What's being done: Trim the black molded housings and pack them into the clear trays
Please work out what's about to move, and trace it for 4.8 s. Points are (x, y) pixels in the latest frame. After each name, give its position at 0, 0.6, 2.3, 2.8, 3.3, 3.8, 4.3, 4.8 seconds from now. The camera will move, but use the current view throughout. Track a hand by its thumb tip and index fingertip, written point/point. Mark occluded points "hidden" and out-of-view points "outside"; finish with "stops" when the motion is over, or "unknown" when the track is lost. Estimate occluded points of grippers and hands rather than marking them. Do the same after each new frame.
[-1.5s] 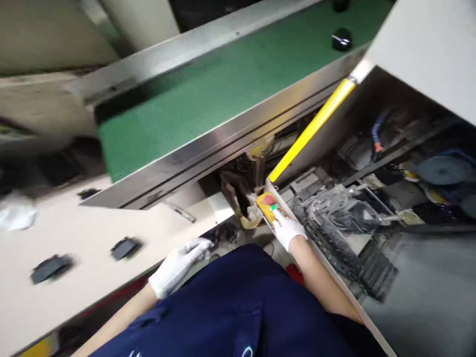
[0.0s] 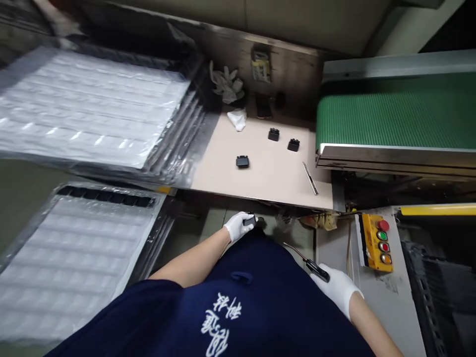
black molded housing: (249, 220) (230, 226) (236, 221) (232, 212) (236, 219) (289, 244) (303, 248) (283, 247)
black air gun with bent nozzle: (314, 267) (297, 243) hidden hidden hidden (328, 241) stops
left hand: (256, 214)/(256, 215) (239, 224)/(237, 220) (242, 221)/(242, 212) (241, 208)/(239, 205) (243, 210)/(244, 206) (288, 246)/(292, 222) (300, 251)/(300, 218) (278, 235)/(289, 221)
right hand: (312, 276)/(315, 280) (297, 253)/(299, 254) unknown

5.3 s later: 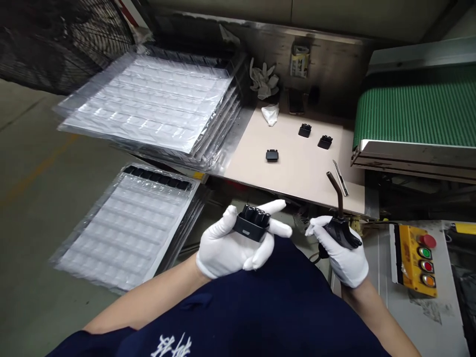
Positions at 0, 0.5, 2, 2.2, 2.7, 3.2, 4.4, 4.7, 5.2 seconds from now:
black molded housing: (251, 223) (186, 188) (250, 210) (251, 211) (240, 203) (236, 198) (216, 193) (213, 198) (208, 198)
black air gun with bent nozzle: (340, 226) (280, 210) (266, 255) (273, 236) (293, 225) (270, 217) (267, 216) (245, 220) (290, 207)
left hand: (234, 204)/(283, 203) (174, 171)/(225, 177) (251, 195)/(280, 202) (249, 195)/(280, 205) (240, 186)/(276, 197) (236, 185)/(270, 194) (219, 182)/(252, 186) (216, 189)/(249, 195) (210, 182)/(246, 189)
right hand: (314, 228)/(313, 224) (262, 215)/(263, 211) (259, 242)/(261, 220) (267, 229)/(266, 206) (278, 231)/(279, 196) (267, 220)/(255, 189) (261, 220)/(250, 192) (250, 227)/(229, 194) (272, 211)/(269, 199)

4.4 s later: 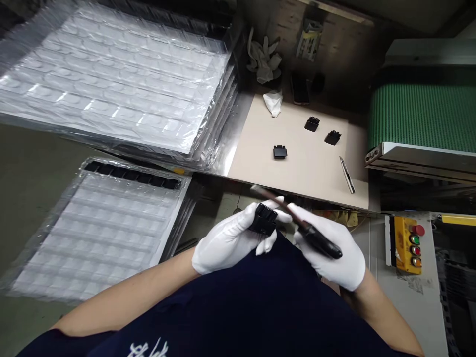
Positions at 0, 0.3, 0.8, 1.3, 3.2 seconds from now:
black molded housing: (263, 220) (261, 225) (256, 226) (199, 203) (165, 195)
black molded housing: (280, 152) (280, 152) (280, 152) (280, 152) (268, 218)
black air gun with bent nozzle: (309, 234) (284, 239) (327, 220) (284, 220) hidden
left hand: (257, 202)/(286, 200) (254, 211)/(283, 209) (243, 201)/(283, 206) (195, 194)/(203, 193) (278, 211)/(277, 211)
right hand: (299, 236)/(287, 208) (286, 244)/(264, 211) (306, 224)/(300, 210) (281, 227)/(281, 218) unknown

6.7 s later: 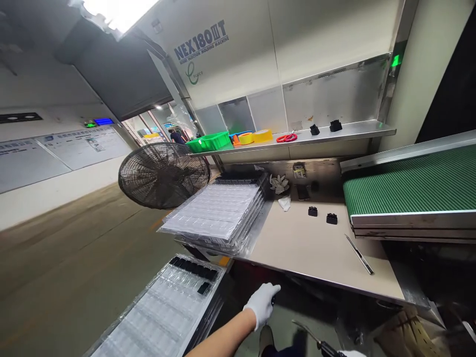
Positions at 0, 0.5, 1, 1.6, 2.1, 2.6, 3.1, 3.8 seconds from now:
black molded housing: (272, 300) (275, 313) (274, 294) (305, 288) (291, 261) (277, 226) (274, 222) (271, 216)
black air gun with bent nozzle: hidden hidden (328, 343) (428, 327) hidden hidden hidden hidden
left hand: (279, 301)/(279, 290) (271, 321)/(286, 290) (281, 292)/(280, 289) (307, 297)/(313, 277) (286, 266)/(306, 255) (272, 227)/(289, 219) (270, 218)/(280, 213) (266, 213)/(280, 209)

